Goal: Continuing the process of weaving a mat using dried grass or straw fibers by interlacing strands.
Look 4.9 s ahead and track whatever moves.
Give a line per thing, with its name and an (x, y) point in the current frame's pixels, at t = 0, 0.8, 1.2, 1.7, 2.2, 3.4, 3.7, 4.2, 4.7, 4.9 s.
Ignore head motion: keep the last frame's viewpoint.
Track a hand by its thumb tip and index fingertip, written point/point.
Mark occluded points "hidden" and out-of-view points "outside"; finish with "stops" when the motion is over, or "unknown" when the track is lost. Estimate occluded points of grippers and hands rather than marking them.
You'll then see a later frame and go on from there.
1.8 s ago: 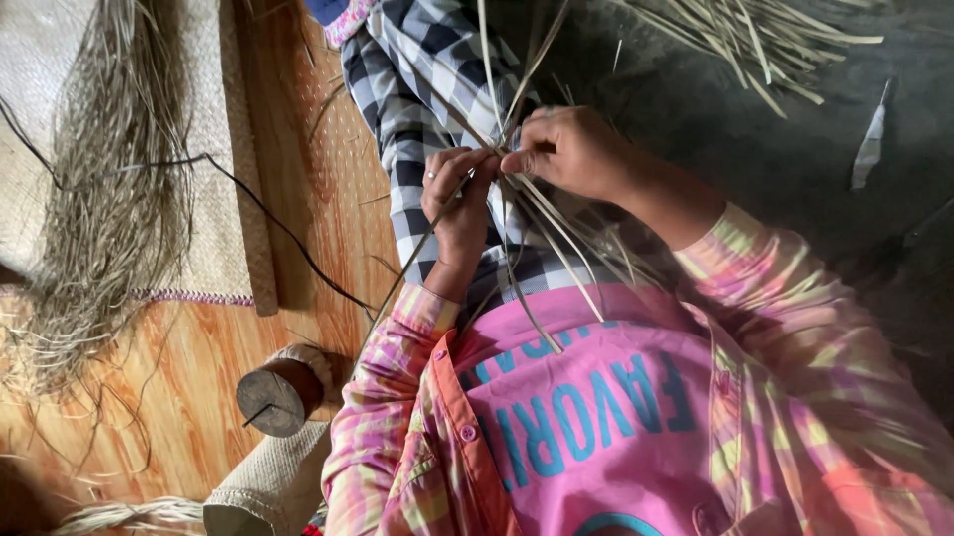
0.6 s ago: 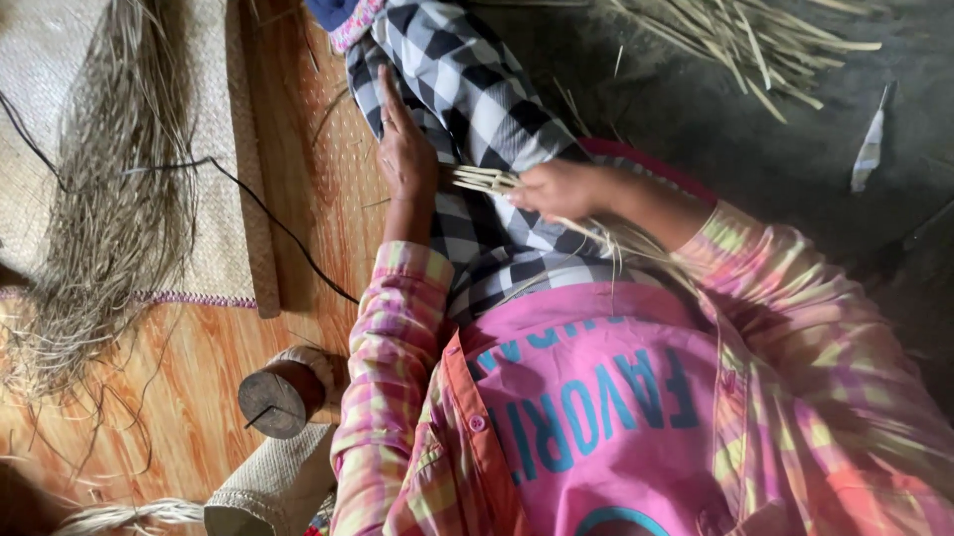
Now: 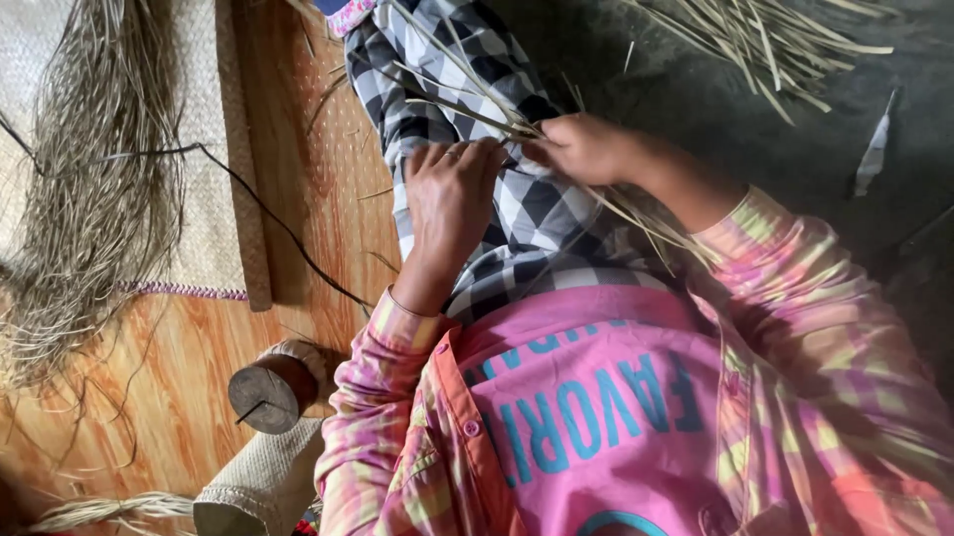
partly woven straw bundle: (522, 134) (546, 183) (538, 173) (523, 147) (515, 148) (514, 152) (514, 150) (521, 137) (522, 130) (527, 141)
single straw strand: hidden hidden hidden hidden hidden hidden outside (523, 60) (528, 107) (535, 160)
left hand: (506, 147)/(499, 145) (535, 168)/(555, 121) (525, 191)/(514, 169) (411, 102)/(415, 87) (512, 160)/(490, 153) (510, 152)/(505, 154) (509, 152)/(506, 155) (511, 148)/(509, 145) (513, 136)/(510, 135) (515, 142)/(516, 141)
right hand: (529, 154)/(558, 164) (564, 196)/(545, 210) (567, 189)/(572, 201) (532, 165)/(551, 161) (534, 160)/(547, 157) (633, 14)/(640, 9) outside (525, 108)/(521, 104) (526, 112)/(522, 105) (548, 158)/(535, 157)

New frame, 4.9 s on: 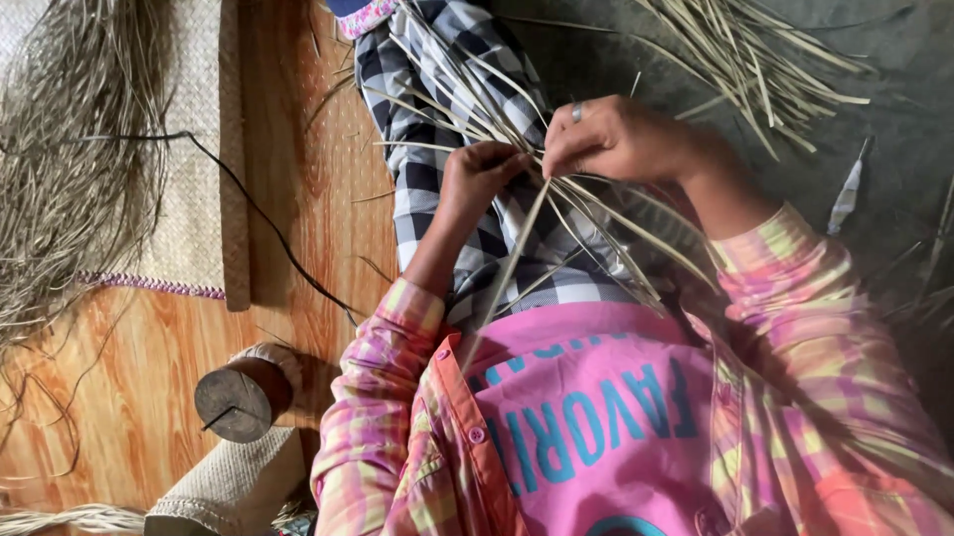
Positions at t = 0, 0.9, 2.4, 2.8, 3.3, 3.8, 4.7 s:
left hand: (522, 159)/(522, 158) (505, 168)/(523, 166) (517, 173)/(521, 162) (515, 170)/(516, 157) (514, 172)/(516, 160) (520, 176)/(520, 166) (519, 166)/(517, 164)
right hand: (560, 175)/(549, 173) (546, 159)/(536, 156) (542, 154)/(532, 143) (529, 143)/(533, 142) (531, 136)/(538, 137) (547, 174)/(542, 172) (551, 182)/(553, 184)

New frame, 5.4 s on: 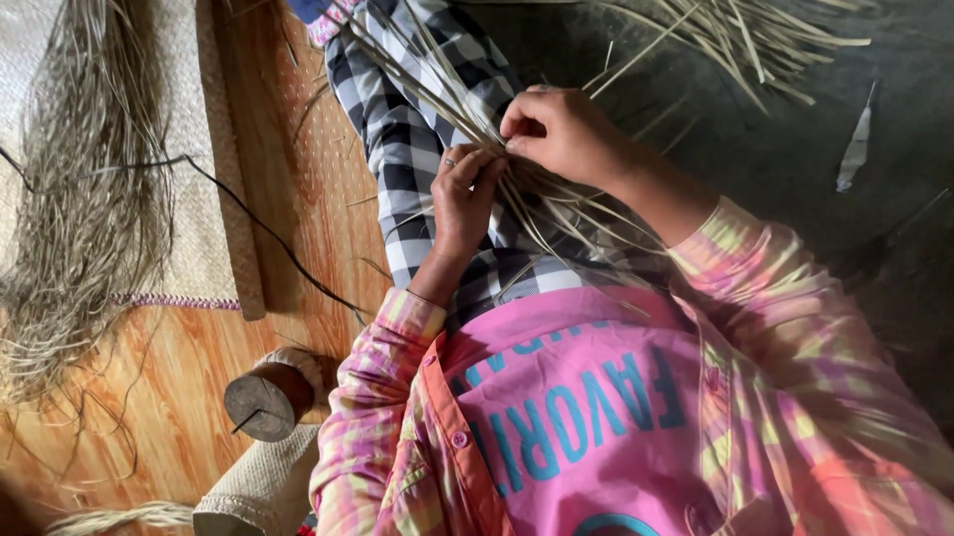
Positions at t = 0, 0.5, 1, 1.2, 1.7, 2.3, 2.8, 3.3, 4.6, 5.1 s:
right hand: (513, 144)/(510, 135) (517, 156)/(512, 151) (511, 147)/(497, 138) (512, 154)/(491, 140) (521, 176)/(519, 176) (521, 168)/(521, 160) (534, 187)/(541, 180) (486, 122)/(487, 117) (505, 141)/(505, 141) (503, 131)/(508, 138)

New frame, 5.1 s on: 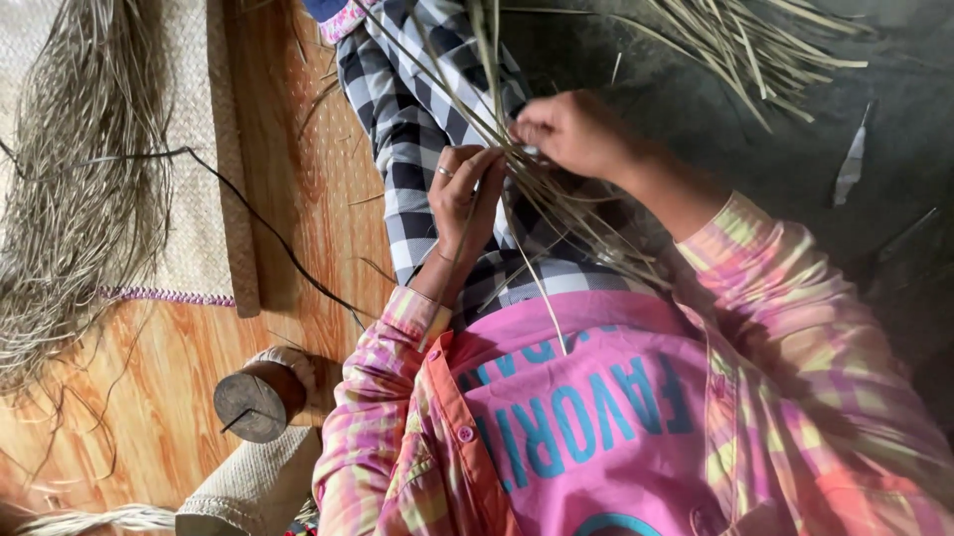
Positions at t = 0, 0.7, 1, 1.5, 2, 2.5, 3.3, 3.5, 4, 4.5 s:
partly woven straw bundle: (511, 152) (513, 133) (529, 111) (493, 157) (514, 156) (516, 160) (511, 162) (513, 160) (517, 157) (521, 156)
single straw strand: hidden hidden hidden hidden hidden hidden outside outside (567, 81) (561, 106)
left hand: (502, 161)/(501, 148) (474, 137)/(473, 134) (484, 169)/(478, 173) (423, 63)/(412, 44) (411, 145)/(432, 142) (504, 162)/(491, 166) (505, 169)/(500, 164) (507, 166)/(501, 163) (515, 162)/(506, 160) (514, 156)/(505, 158)
right hand: (517, 133)/(521, 141) (502, 176)/(505, 165) (512, 135)/(523, 136) (514, 170)/(507, 188) (523, 161)/(532, 178) (550, 164)/(547, 158) (661, 3)/(662, 3) outside (561, 75)/(551, 66) (555, 100)/(561, 109)

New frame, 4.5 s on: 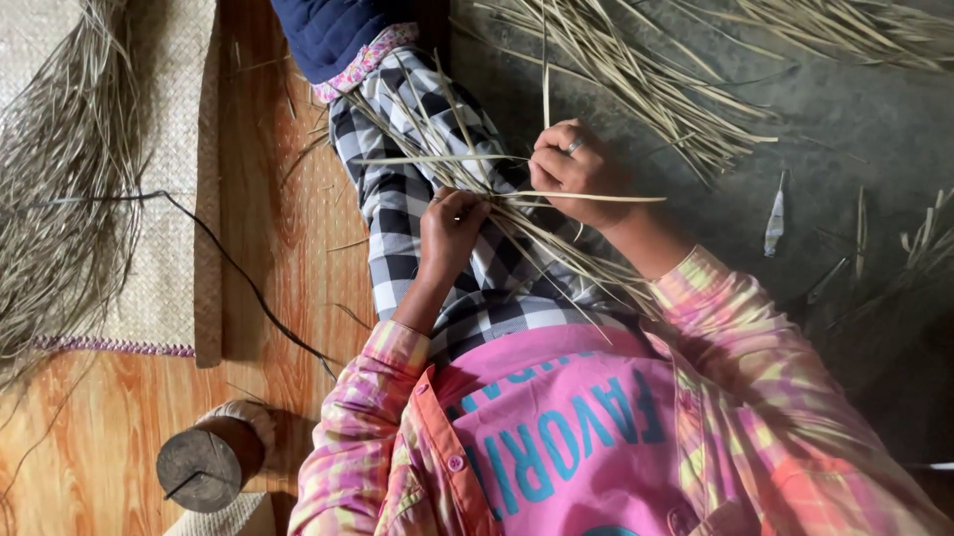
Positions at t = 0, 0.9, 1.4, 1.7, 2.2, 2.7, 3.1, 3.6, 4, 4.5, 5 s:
single straw strand: (534, 158) (511, 139) (494, 209) hidden hidden hidden hidden hidden hidden hidden hidden
left hand: (486, 202)/(478, 203) (484, 210)/(481, 205) (481, 207)/(487, 217) (478, 225)/(487, 212) (476, 208)/(481, 202) (481, 214)/(484, 202) (479, 217)/(488, 211) (479, 217)/(477, 210) (488, 215)/(484, 211) (481, 210)/(481, 205) (484, 219)/(482, 209)
right hand: (529, 152)/(534, 160) (523, 128)/(508, 131) (507, 208)/(497, 205) (505, 205)/(500, 201) (508, 194)/(503, 191) (492, 190)/(494, 196) (499, 201)/(491, 200) (499, 197)/(490, 197) (503, 219)/(501, 221) (506, 216)/(503, 210) (507, 194)/(499, 209)

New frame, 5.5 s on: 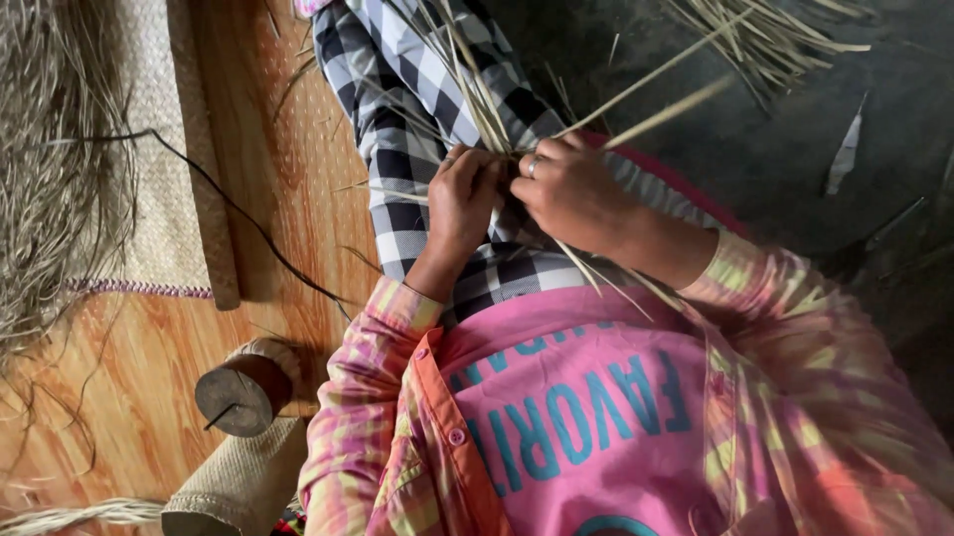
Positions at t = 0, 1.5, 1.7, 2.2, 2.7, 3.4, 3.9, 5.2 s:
partly woven straw bundle: (510, 164) (509, 162) (510, 161) (516, 160) (512, 163) (512, 151) (532, 119) (495, 153)
left hand: (494, 171)/(496, 164) (499, 168)/(509, 159) (499, 164)/(506, 159) (501, 168)/(510, 154) (503, 175)/(507, 160) (502, 158)/(499, 150) (416, 150)/(417, 168) (507, 172)/(482, 155)
right hand: (526, 191)/(526, 192) (514, 169)/(524, 164) (519, 191)/(519, 193) (535, 179)/(526, 174) (493, 127)/(499, 127) (536, 158)/(528, 164) (554, 93)/(522, 142) (505, 142)/(517, 172)

